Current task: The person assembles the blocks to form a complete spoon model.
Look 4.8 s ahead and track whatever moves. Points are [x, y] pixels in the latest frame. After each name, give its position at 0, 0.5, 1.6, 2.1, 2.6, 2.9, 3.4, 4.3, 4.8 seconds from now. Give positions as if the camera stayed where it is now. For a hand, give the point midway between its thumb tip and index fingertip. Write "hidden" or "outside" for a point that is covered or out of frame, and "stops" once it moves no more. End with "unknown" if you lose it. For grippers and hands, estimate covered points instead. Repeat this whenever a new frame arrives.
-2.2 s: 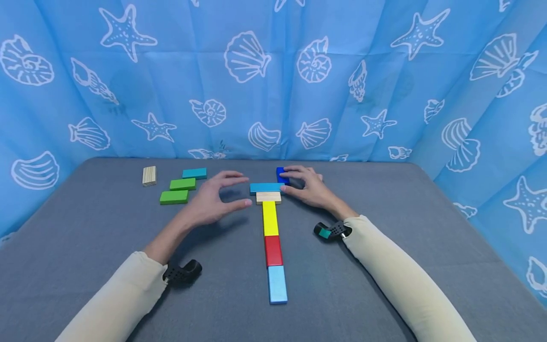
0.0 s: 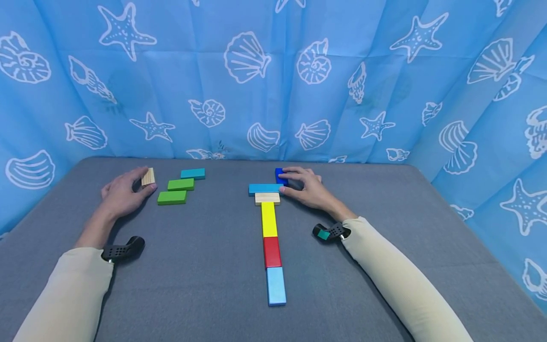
plain wooden block: [148, 177] [149, 177] [226, 169] [247, 173] stops
left hand: [155, 175] [156, 175] [233, 169] [254, 172] [256, 174] [256, 175] [255, 173] [195, 176] [175, 190]

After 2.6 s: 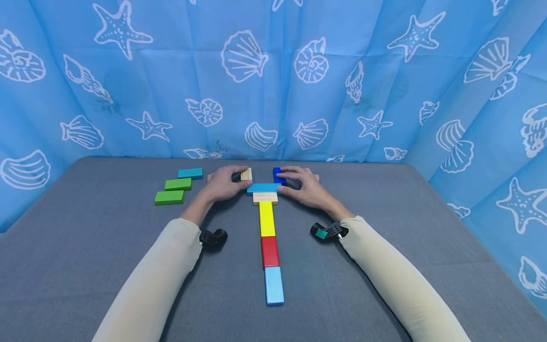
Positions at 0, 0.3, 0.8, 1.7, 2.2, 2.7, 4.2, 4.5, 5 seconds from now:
green block: [169, 197] [169, 197] [169, 197] [169, 197] [169, 197] [169, 197] [200, 182] [222, 181] [255, 173]
left hand: [254, 174] [253, 174] [252, 172] [192, 176] [173, 190] [171, 196] [200, 183] [224, 182] [256, 174]

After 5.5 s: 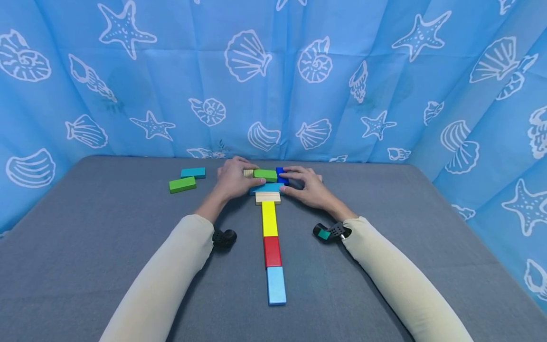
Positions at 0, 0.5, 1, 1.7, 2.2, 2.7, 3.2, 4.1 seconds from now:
left hand: [268, 175] [269, 176] [268, 177] [268, 175] [267, 177] [267, 178] [246, 172] [194, 173]

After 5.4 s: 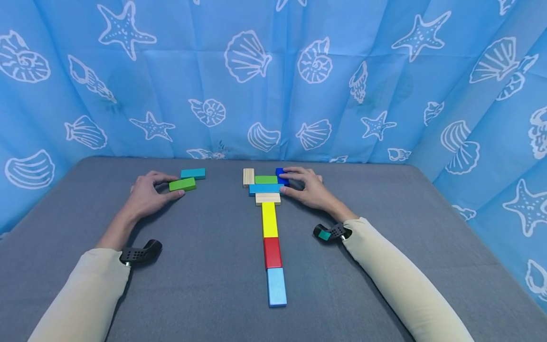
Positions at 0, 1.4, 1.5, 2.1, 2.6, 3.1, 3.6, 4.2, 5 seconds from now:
green block: [182, 184] [210, 169] [216, 168] [255, 165] [262, 168] [266, 169] stops
left hand: [184, 186] [214, 170] [219, 169] [258, 166] [265, 166] [269, 168] [269, 169] [261, 166] [207, 161]

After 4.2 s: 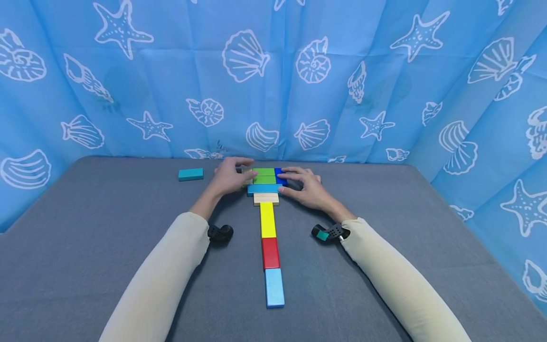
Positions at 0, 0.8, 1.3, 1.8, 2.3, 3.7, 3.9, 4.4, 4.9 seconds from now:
teal block: [191, 174] [191, 174] [190, 173] [191, 174] [192, 175] [255, 155] [261, 158] [263, 162] hidden
left hand: [259, 166] [205, 161] [194, 168] [195, 172] [196, 174] [261, 156] [266, 158] [268, 160] unknown

